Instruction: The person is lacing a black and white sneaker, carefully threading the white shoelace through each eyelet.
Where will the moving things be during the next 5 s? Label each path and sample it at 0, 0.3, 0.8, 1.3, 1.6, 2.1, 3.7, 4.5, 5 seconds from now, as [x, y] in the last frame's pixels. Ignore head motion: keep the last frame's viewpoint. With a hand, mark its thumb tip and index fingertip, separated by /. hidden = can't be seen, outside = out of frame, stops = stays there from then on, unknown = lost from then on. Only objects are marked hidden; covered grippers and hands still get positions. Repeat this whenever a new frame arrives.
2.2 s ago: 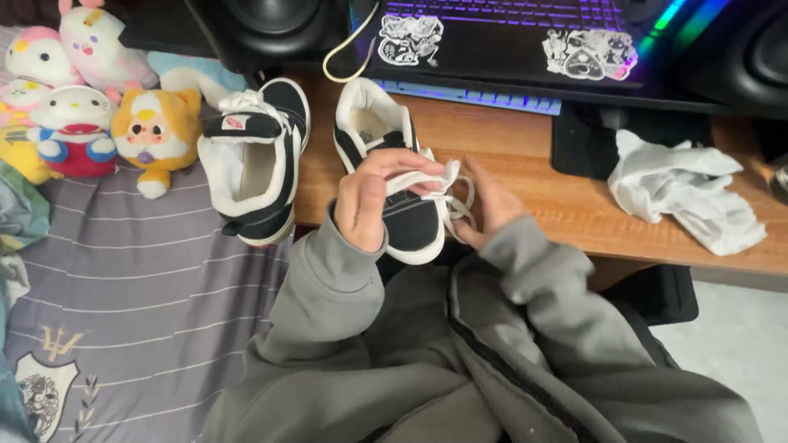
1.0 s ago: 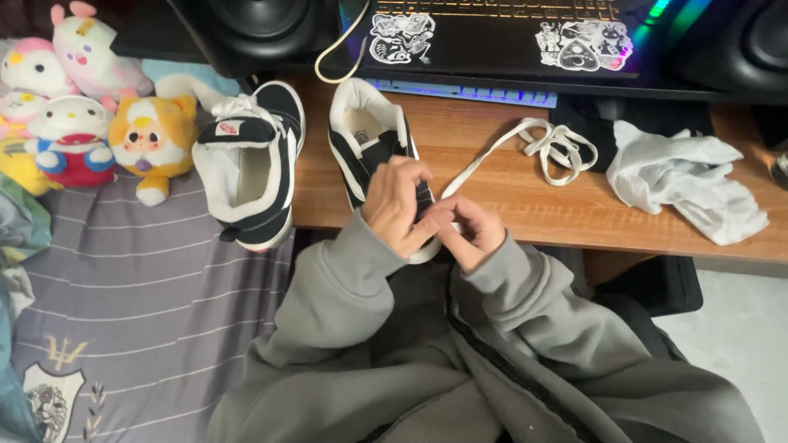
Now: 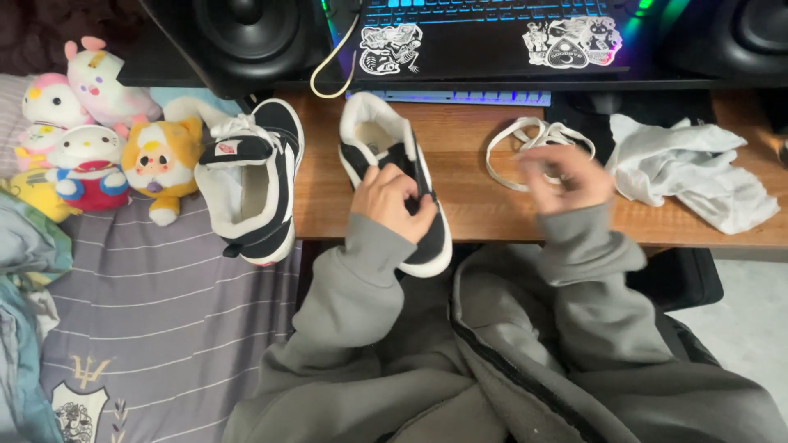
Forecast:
black and white sneaker: [396, 182] [405, 183] [406, 182] [407, 182] [408, 183] [407, 184] [405, 197] [396, 199] [398, 196]
white shoelace: [537, 144] [537, 147] [537, 149] [541, 149] [538, 149] [535, 150] [546, 156] [524, 172] [524, 171]
left hand: [428, 202]/[411, 205] [437, 196]/[424, 199] [423, 200]/[426, 204] [427, 203]/[428, 199] [430, 203]/[425, 198] [427, 191]/[428, 195] [436, 228]/[410, 213] [426, 233]/[418, 214] [423, 230]/[418, 217]
right hand: [524, 159]/[521, 149] [461, 199]/[456, 187] [449, 197]/[447, 195] [443, 202]/[444, 200] [441, 200]/[445, 192] [582, 140]/[585, 136] [601, 96]/[593, 100] [448, 232]/[458, 229] [444, 229]/[453, 232]

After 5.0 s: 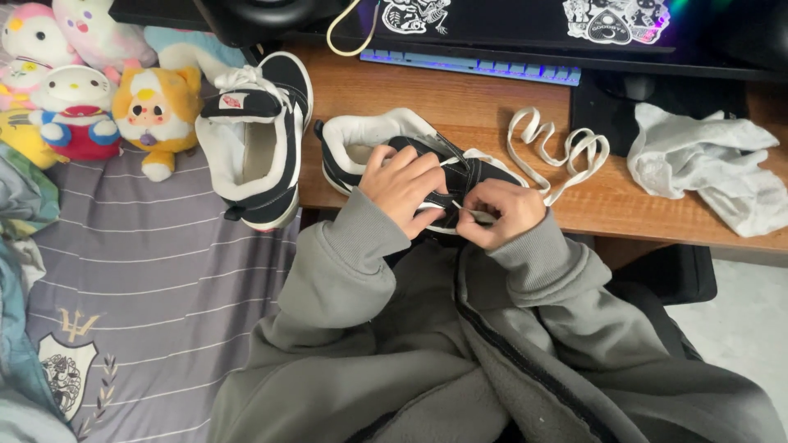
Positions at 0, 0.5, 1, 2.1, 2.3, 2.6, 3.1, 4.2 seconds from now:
black and white sneaker: [419, 172] [427, 175] [434, 172] stops
white shoelace: [552, 156] [554, 158] [557, 161] [556, 158] [559, 159] [557, 156] [519, 211] [553, 156]
left hand: [437, 210]/[435, 196] [443, 209]/[437, 200] [449, 204]/[439, 195] [453, 214]/[435, 199] [452, 217]/[430, 199] [452, 217]/[429, 199] [463, 189]/[440, 190] [453, 161]/[441, 169]
right hand: [460, 211]/[469, 215] [460, 212]/[468, 220] [449, 217]/[464, 221] [460, 203]/[448, 189] [450, 203]/[446, 195] [451, 202]/[453, 194] [468, 166]/[473, 159] [459, 148]/[458, 143]

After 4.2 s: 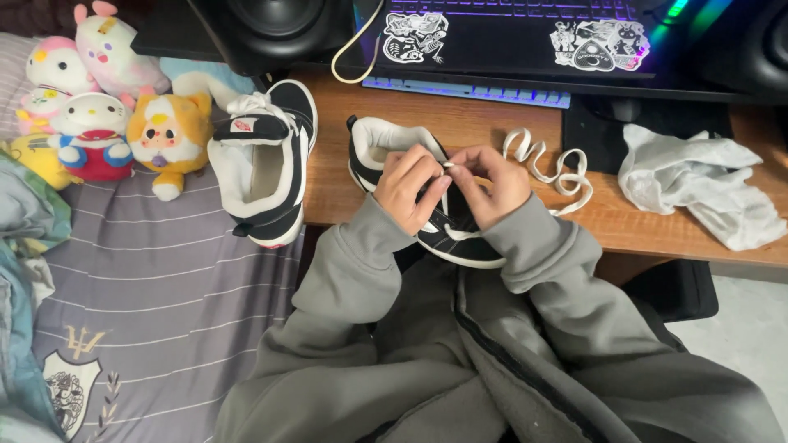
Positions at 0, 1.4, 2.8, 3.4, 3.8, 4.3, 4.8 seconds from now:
white shoelace: [543, 174] [518, 187] [576, 162] [576, 163] [572, 161] stops
left hand: [449, 179]/[438, 187] [447, 164]/[440, 165] [433, 166]/[422, 169] [422, 153]/[415, 156] [404, 151]/[401, 154] [437, 165]/[424, 153] [441, 158]/[441, 156]
right hand: [455, 167]/[454, 162] [503, 254]/[507, 183] [434, 212]/[439, 167] [434, 183]/[435, 175] [430, 190]/[438, 167] [443, 180]/[445, 178] [439, 185]/[444, 169]

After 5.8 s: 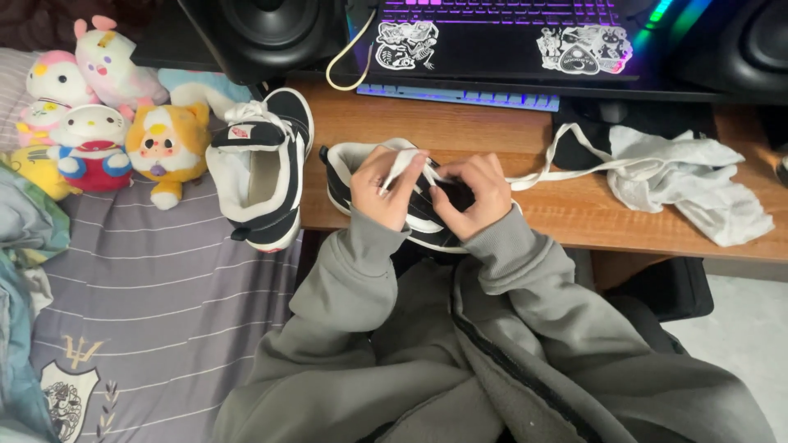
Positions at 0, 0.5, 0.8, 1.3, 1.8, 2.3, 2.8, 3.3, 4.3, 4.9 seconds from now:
white shoelace: [544, 175] [538, 177] [530, 175] [526, 176] [444, 171] [428, 164] [439, 171] [432, 165] [435, 160] [417, 152]
left hand: [427, 156]/[430, 154] [436, 160]/[430, 163] [417, 151]/[415, 153] [450, 168]/[437, 183] [456, 176]/[441, 172] [420, 158]/[423, 153] [438, 169]/[435, 170] [434, 166]/[435, 161] [450, 173]/[455, 160] [444, 172]/[437, 155]

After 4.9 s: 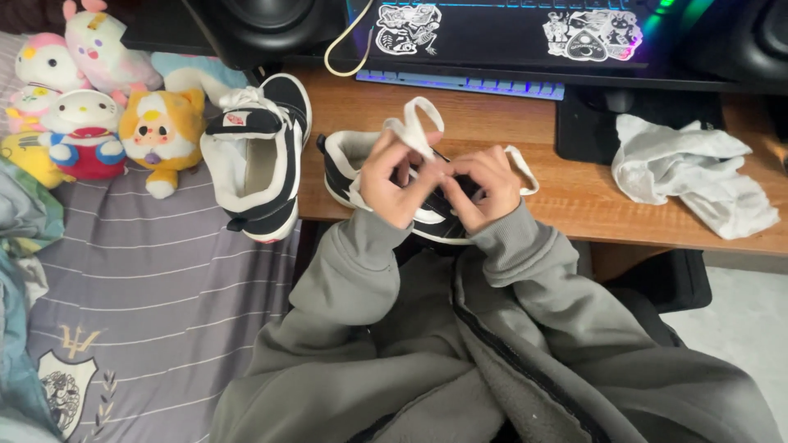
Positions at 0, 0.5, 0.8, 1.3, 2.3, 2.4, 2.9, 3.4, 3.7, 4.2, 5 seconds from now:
white shoelace: [420, 140] [414, 143] [428, 136] [413, 145] [431, 149] [430, 153] [424, 144] [436, 145] [453, 137] [436, 147] [444, 155]
left hand: [448, 161]/[441, 143] [428, 148]/[433, 145] [449, 159]/[445, 162] [420, 141]/[429, 143] [438, 152]/[431, 154] [436, 149]/[435, 151] [428, 147]/[433, 150] [453, 166]/[433, 149] [460, 188]/[457, 165] [446, 161]/[444, 166] [456, 170]/[451, 162]
right hand: [442, 179]/[443, 177] [436, 184]/[441, 168] [447, 177]/[447, 174] [433, 188]/[440, 168] [506, 182]/[514, 177] [521, 182]/[533, 182] [517, 176]/[510, 168] [447, 180]/[451, 176] [459, 166]/[463, 161] [454, 177]/[449, 157] [443, 180]/[450, 175]

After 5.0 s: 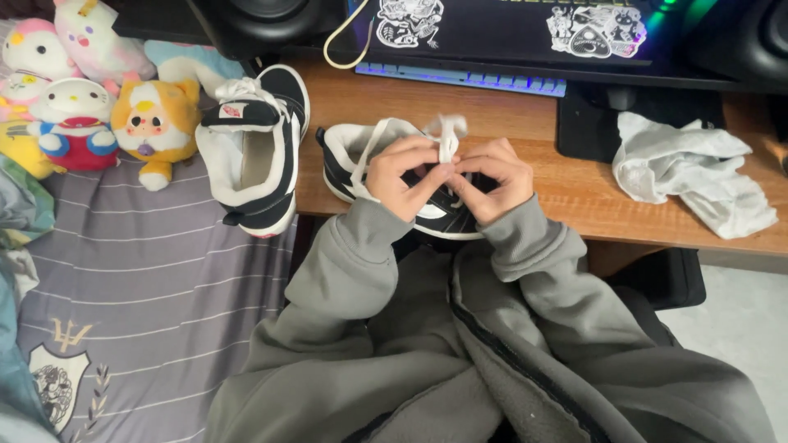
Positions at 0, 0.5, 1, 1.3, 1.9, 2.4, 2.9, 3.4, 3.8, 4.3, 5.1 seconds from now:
white shoelace: [445, 148] [432, 141] stops
left hand: [457, 164]/[452, 156] [441, 145]/[436, 150] [426, 144]/[416, 150] [421, 152]/[410, 151] [444, 177]/[435, 175] [429, 171]/[436, 168] [423, 176]/[433, 172] [440, 189]/[435, 174] [441, 184]/[436, 176] [449, 198]/[452, 195] [433, 174]/[441, 180]
right hand: [443, 174]/[450, 169] [463, 175]/[456, 156] [453, 190]/[455, 189] [458, 191]/[470, 198] [460, 185]/[461, 186] [456, 199]/[446, 189] [450, 197]/[451, 202] [453, 199]/[455, 184] [455, 191]/[459, 191] [461, 191]/[460, 184] [463, 185]/[476, 192]

